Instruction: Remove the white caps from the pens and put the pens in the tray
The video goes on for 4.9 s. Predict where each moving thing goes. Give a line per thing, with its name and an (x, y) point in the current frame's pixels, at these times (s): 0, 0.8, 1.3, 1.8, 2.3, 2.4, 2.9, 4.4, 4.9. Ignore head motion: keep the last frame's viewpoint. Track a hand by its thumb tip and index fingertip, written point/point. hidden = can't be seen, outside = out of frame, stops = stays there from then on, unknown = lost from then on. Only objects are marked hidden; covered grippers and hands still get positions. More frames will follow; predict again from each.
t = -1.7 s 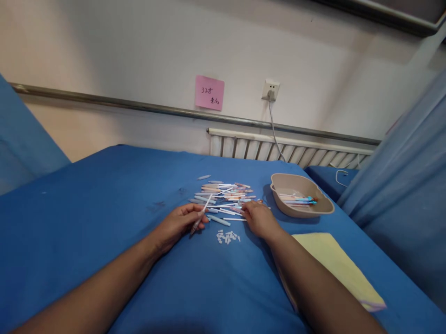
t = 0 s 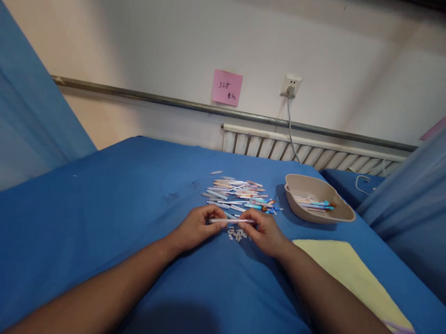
pale pink pen: (221, 221) (226, 215) (230, 215) (231, 219) (237, 218) (235, 216) (235, 216) (310, 192) hidden
pink pen upper barrel: (245, 221) (241, 217) (243, 217) (245, 219) (251, 216) (250, 214) (243, 212) hidden hidden
left hand: (228, 224)/(226, 224) (226, 216)/(221, 214) (225, 213)/(224, 211) (226, 216)/(224, 218) (227, 218)/(225, 221) (228, 221)/(226, 219) (235, 218)/(230, 223) (307, 191)/(304, 193) (208, 203)/(205, 206)
right hand: (241, 225)/(240, 225) (243, 219)/(240, 220) (242, 219)/(241, 221) (242, 221)/(240, 222) (241, 218)/(243, 217) (241, 217)/(243, 216) (246, 204)/(242, 204) (244, 214)/(233, 208) (257, 201)/(256, 204)

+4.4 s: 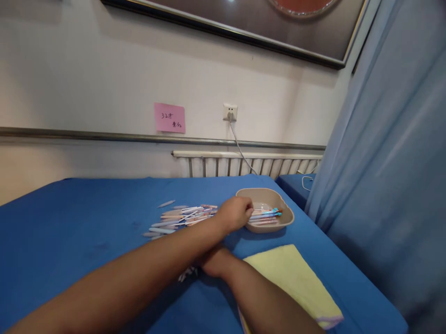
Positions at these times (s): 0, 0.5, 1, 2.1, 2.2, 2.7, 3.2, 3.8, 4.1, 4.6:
light blue pen barrel: hidden (148, 263) (148, 263) (148, 261) (148, 261) (147, 269) (162, 275) (159, 277) (157, 269) hidden
white pen refill: hidden hidden hidden hidden hidden (196, 243) (183, 260) (184, 258) (214, 228) (214, 226)
left hand: (251, 212)/(251, 213) (141, 256)/(141, 260) (147, 258)/(152, 256) (149, 262)/(149, 265) (149, 264)/(149, 266) (154, 270)/(158, 269) (162, 280)/(165, 280) (162, 281)/(164, 283) (161, 264)/(166, 262) (194, 238)/(195, 241)
right hand: (191, 255)/(178, 251) (206, 234)/(207, 237) (206, 255)/(204, 253) (216, 232)/(216, 234) (216, 230)/(216, 234) (196, 239)/(199, 241) (182, 256)/(180, 262) (192, 243)/(190, 254) (223, 217)/(221, 225) (224, 215)/(221, 222)

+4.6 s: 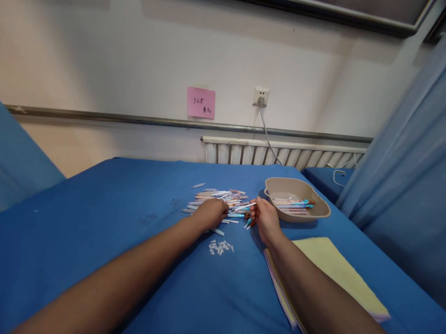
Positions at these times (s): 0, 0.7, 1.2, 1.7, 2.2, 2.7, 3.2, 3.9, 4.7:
white pen refill: (246, 206) (239, 210) (233, 217) (230, 221) (225, 227) (223, 229) (233, 217) (232, 217) (226, 222)
grey pen barrel: hidden (211, 220) (205, 231) (208, 235) (209, 237) (208, 237) hidden hidden hidden
left hand: (225, 215)/(225, 218) (218, 216)/(215, 218) (214, 232)/(210, 230) (216, 236)/(212, 235) (215, 237)/(211, 234) (212, 226)/(213, 233) (203, 230)/(207, 229) (207, 229)/(206, 233) (207, 233)/(207, 234)
right hand: (256, 196)/(252, 203) (251, 199)/(247, 207) (245, 205)/(240, 212) (241, 208)/(238, 215) (233, 214)/(232, 222) (231, 218)/(230, 224) (241, 210)/(241, 214) (242, 209)/(242, 214) (237, 212)/(236, 217)

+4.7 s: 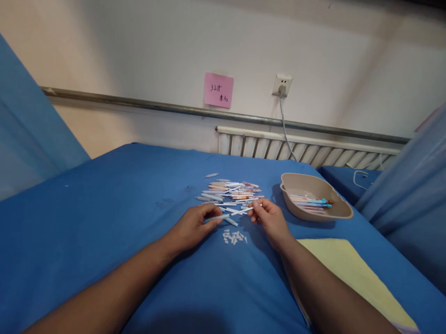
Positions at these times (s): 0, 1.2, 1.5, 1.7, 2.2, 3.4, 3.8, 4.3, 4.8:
white pen refill: (241, 212) (222, 197) (219, 193) (216, 192) (218, 192) (220, 193) stops
light blue pen barrel: (220, 217) (214, 218) (210, 215) stops
left hand: (222, 219)/(221, 221) (222, 210)/(220, 207) (216, 206)/(216, 204) (215, 205)/(214, 202) (216, 206)/(215, 203) stops
right hand: (253, 202)/(250, 208) (271, 192)/(270, 196) (257, 208)/(255, 209) (255, 211)/(253, 213) (270, 205)/(269, 207) (268, 211)/(271, 215) (272, 210)/(271, 210) (269, 212)/(268, 213) (255, 211)/(250, 207)

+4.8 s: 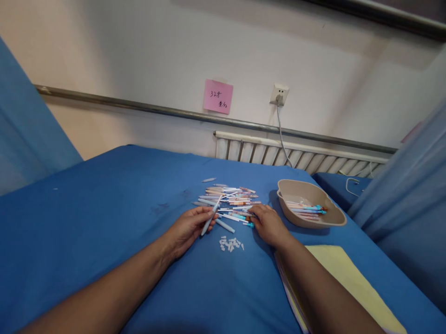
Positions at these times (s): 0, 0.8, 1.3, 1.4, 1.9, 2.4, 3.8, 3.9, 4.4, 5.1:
white pen refill: (219, 200) (219, 201) (220, 200) (220, 199) (223, 206) (233, 220) hidden hidden hidden hidden
light blue pen barrel: (208, 223) (208, 223) (208, 223) (208, 223) (209, 226) (222, 231) (226, 232) (226, 232) (225, 232) (225, 228)
turquoise pen upper barrel: hidden hidden (257, 213) (257, 212) (258, 209) (251, 212) (250, 221) (250, 221) (245, 226) (245, 224)
left hand: (215, 215)/(215, 212) (216, 215)/(215, 212) (216, 216)/(215, 212) (216, 216)/(214, 212) (221, 219)/(220, 218) (231, 230)/(229, 229) (232, 234)/(231, 235) (232, 234)/(231, 234) (231, 232)/(231, 236) (226, 223)/(224, 217)
right hand: (252, 217)/(248, 213) (257, 219)/(256, 215) (260, 215)/(257, 213) (259, 214)/(257, 212) (259, 206)/(259, 198) (253, 208)/(255, 201) (244, 224)/(243, 224) (242, 226)/(241, 225) (239, 231)/(236, 229) (239, 227)/(237, 225)

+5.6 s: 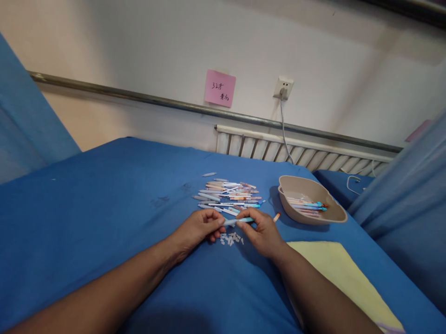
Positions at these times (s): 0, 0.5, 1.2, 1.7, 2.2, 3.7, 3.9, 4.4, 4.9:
light blue pen barrel: (225, 224) (228, 230) (219, 210) (225, 219) (226, 224) stops
turquoise pen upper barrel: (245, 220) (243, 222) (228, 197) (237, 210) (240, 215) (241, 214) (241, 213) (241, 218) (242, 216)
small blue pen topper: hidden hidden hidden (257, 202) (255, 201) (256, 203) (253, 205) (252, 213) (254, 209)
left hand: (228, 219)/(224, 224) (233, 233)/(232, 234) (224, 212)/(223, 216) (229, 224)/(227, 222) (231, 228)/(228, 227) (230, 228)/(228, 227) (230, 228)/(228, 226) (231, 228)/(230, 230) (232, 229)/(231, 231)
right hand: (239, 224)/(237, 221) (233, 229)/(235, 226) (270, 216)/(269, 216) (257, 204)/(256, 201) (254, 204)/(253, 195) (254, 205)/(254, 198) (251, 207)/(251, 202) (250, 208)/(258, 218) (263, 201)/(251, 208)

